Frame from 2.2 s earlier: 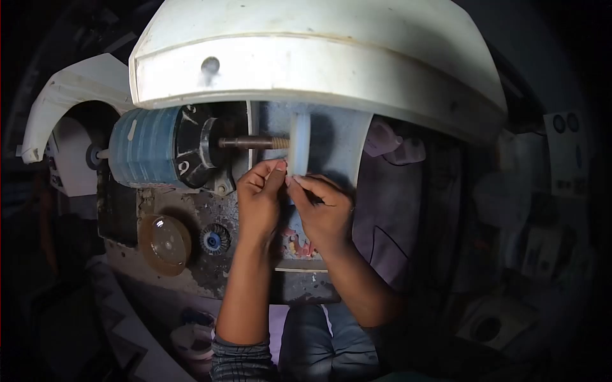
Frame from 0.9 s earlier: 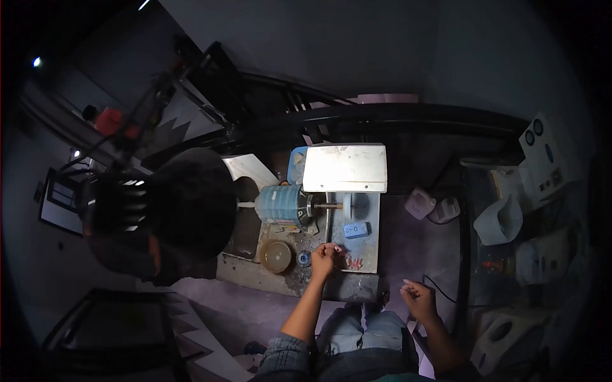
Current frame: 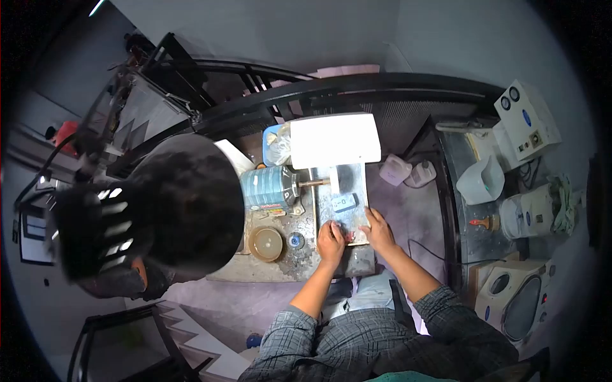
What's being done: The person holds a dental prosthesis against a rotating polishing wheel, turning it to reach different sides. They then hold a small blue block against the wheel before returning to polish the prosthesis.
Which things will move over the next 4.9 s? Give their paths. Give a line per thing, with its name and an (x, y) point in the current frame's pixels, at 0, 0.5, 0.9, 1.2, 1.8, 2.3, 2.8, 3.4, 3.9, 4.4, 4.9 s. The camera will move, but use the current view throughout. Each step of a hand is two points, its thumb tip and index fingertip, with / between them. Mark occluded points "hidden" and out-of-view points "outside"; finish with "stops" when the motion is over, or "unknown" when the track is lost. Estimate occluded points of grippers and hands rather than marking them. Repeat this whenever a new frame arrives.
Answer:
pink dental prosthesis: (337, 224) (334, 207) (332, 200) (334, 199) (334, 197) (332, 197) (332, 195) (332, 196) (336, 199) (338, 200) (331, 195)
left hand: (334, 220)/(334, 220) (329, 205)/(333, 207) (326, 199)/(330, 198) (328, 196)/(333, 194) (332, 195)/(339, 192) (330, 194)/(336, 192) (329, 190)/(334, 189) (329, 191)/(335, 191) (333, 196)/(338, 195) (334, 197)/(339, 196) (329, 191)/(333, 189)
right hand: (361, 228)/(368, 204) (356, 204)/(364, 188) (335, 210)/(337, 202) (337, 199)/(338, 196) (337, 198)/(338, 196) (336, 198)/(336, 195) (335, 200)/(335, 197) (335, 198)/(336, 198) (338, 201)/(338, 198) (339, 205)/(339, 197) (336, 197)/(335, 196)

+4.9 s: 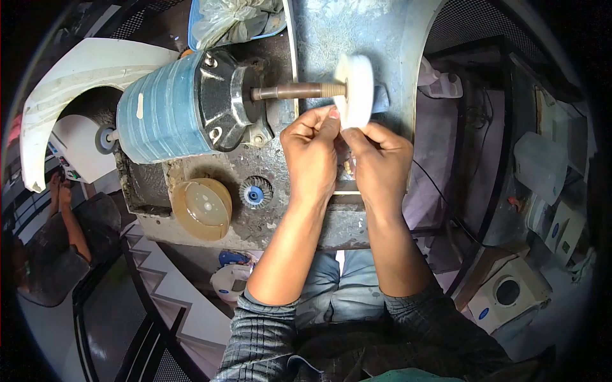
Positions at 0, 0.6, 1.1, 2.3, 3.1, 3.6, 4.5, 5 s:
pink dental prosthesis: (338, 120) (356, 137) (346, 129) (339, 121) (339, 122) (350, 134) (354, 132) (362, 132)
left hand: (334, 110)/(342, 107) (345, 132)/(354, 129) (339, 121)/(347, 121) (335, 116)/(342, 114) (335, 117)/(343, 114) (341, 129)/(353, 126) (346, 122)/(360, 118) (346, 129)/(355, 124)
right hand: (349, 126)/(346, 124) (356, 147)/(357, 134) (351, 135)/(352, 125) (346, 130)/(345, 120) (349, 128)/(346, 121) (357, 143)/(357, 132) (365, 136)/(367, 130) (371, 138)/(368, 135)

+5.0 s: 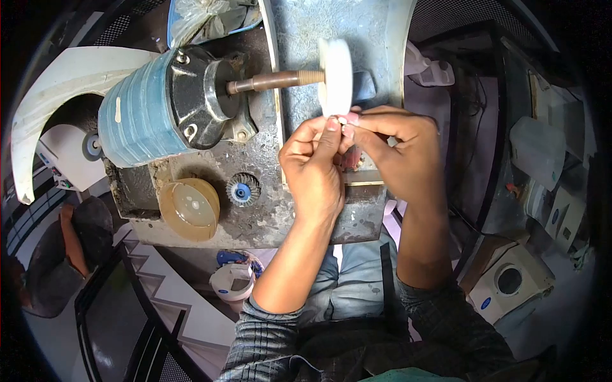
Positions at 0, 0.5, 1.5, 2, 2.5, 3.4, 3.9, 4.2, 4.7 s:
pink dental prosthesis: (345, 119) (347, 121) (346, 120) (349, 121) (347, 121) (347, 123) (327, 117) (324, 116) (342, 123)
left hand: (328, 118)/(338, 112) (334, 119)/(346, 119) (335, 122)/(339, 120) (337, 122)/(343, 120) (337, 123)/(342, 119) (338, 120)/(341, 120) (322, 112)/(327, 109) (314, 112)/(322, 111) (325, 120)/(335, 116)
right hand: (355, 125)/(351, 122) (364, 129)/(357, 113) (352, 129)/(346, 118) (352, 128)/(348, 119) (351, 132)/(348, 120) (352, 135)/(347, 122) (341, 120)/(337, 115) (336, 124)/(332, 116) (349, 133)/(347, 117)

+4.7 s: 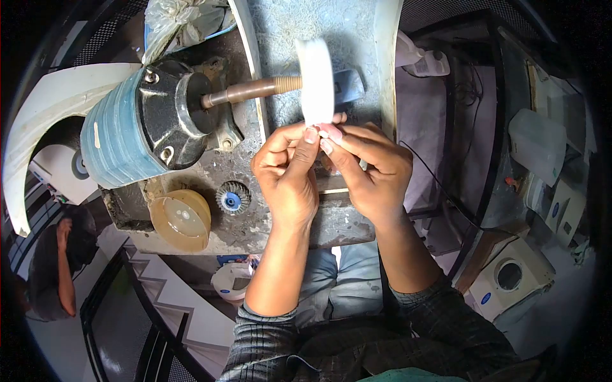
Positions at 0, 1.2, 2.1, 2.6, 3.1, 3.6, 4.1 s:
pink dental prosthesis: (326, 131) (324, 126) (310, 127) (318, 255) outside outside outside
left hand: (308, 129)/(318, 123) (310, 126)/(313, 126) (300, 126)/(308, 126) (277, 269)/(278, 250) outside outside outside
right hand: (334, 140)/(332, 124) (339, 133)/(334, 118) (328, 133)/(320, 122) (343, 272)/(347, 257) outside outside outside

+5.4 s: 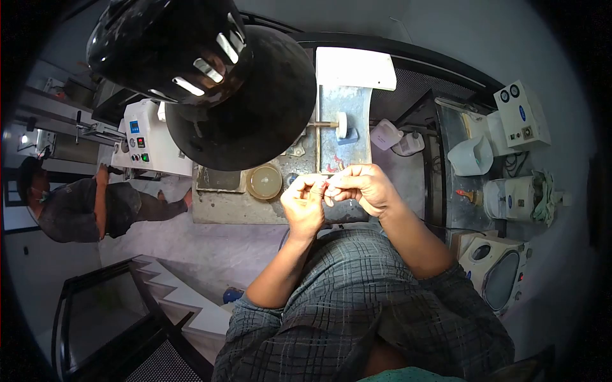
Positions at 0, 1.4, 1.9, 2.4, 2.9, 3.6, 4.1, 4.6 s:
pink dental prosthesis: (326, 183) hidden (258, 172) (293, 154) (329, 146) (328, 142) stops
left hand: (325, 178)/(326, 177) (264, 173)/(261, 169) (260, 166)/(262, 164) (293, 150)/(293, 145) (326, 140)/(327, 139) (327, 138)/(328, 136) stops
right hand: (340, 176)/(334, 180) (392, 187)/(390, 186) (350, 152)/(351, 132) (353, 147)/(359, 133) (337, 145)/(358, 140) (336, 140)/(357, 141) stops

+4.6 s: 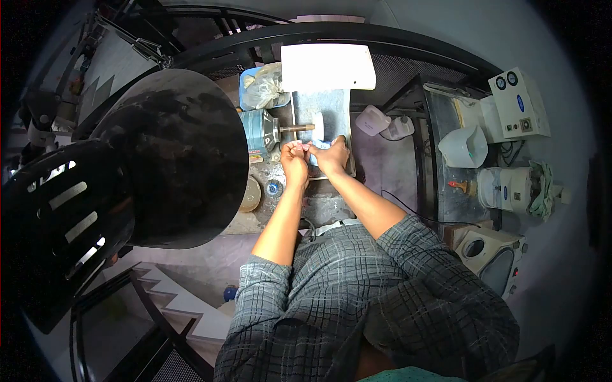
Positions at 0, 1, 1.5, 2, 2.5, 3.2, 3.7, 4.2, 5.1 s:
pink dental prosthesis: (302, 147) (319, 151) (322, 150) (319, 145) stops
small blue block: (321, 146) (333, 138) stops
left hand: (298, 141)/(300, 139) (317, 146)/(318, 145) (316, 147)/(320, 145) (315, 143)/(320, 140) (313, 139)/(317, 136) (312, 139)/(315, 137) (316, 141)/(319, 139) (316, 141)/(320, 141) (314, 137)/(317, 136)
right hand: (310, 144)/(334, 140) (324, 152)/(323, 151) (325, 150)/(324, 151) (320, 144)/(322, 146) (318, 143)/(319, 145) (317, 143)/(319, 145) (321, 145)/(323, 150) (320, 144)/(323, 147) (318, 143)/(321, 145)

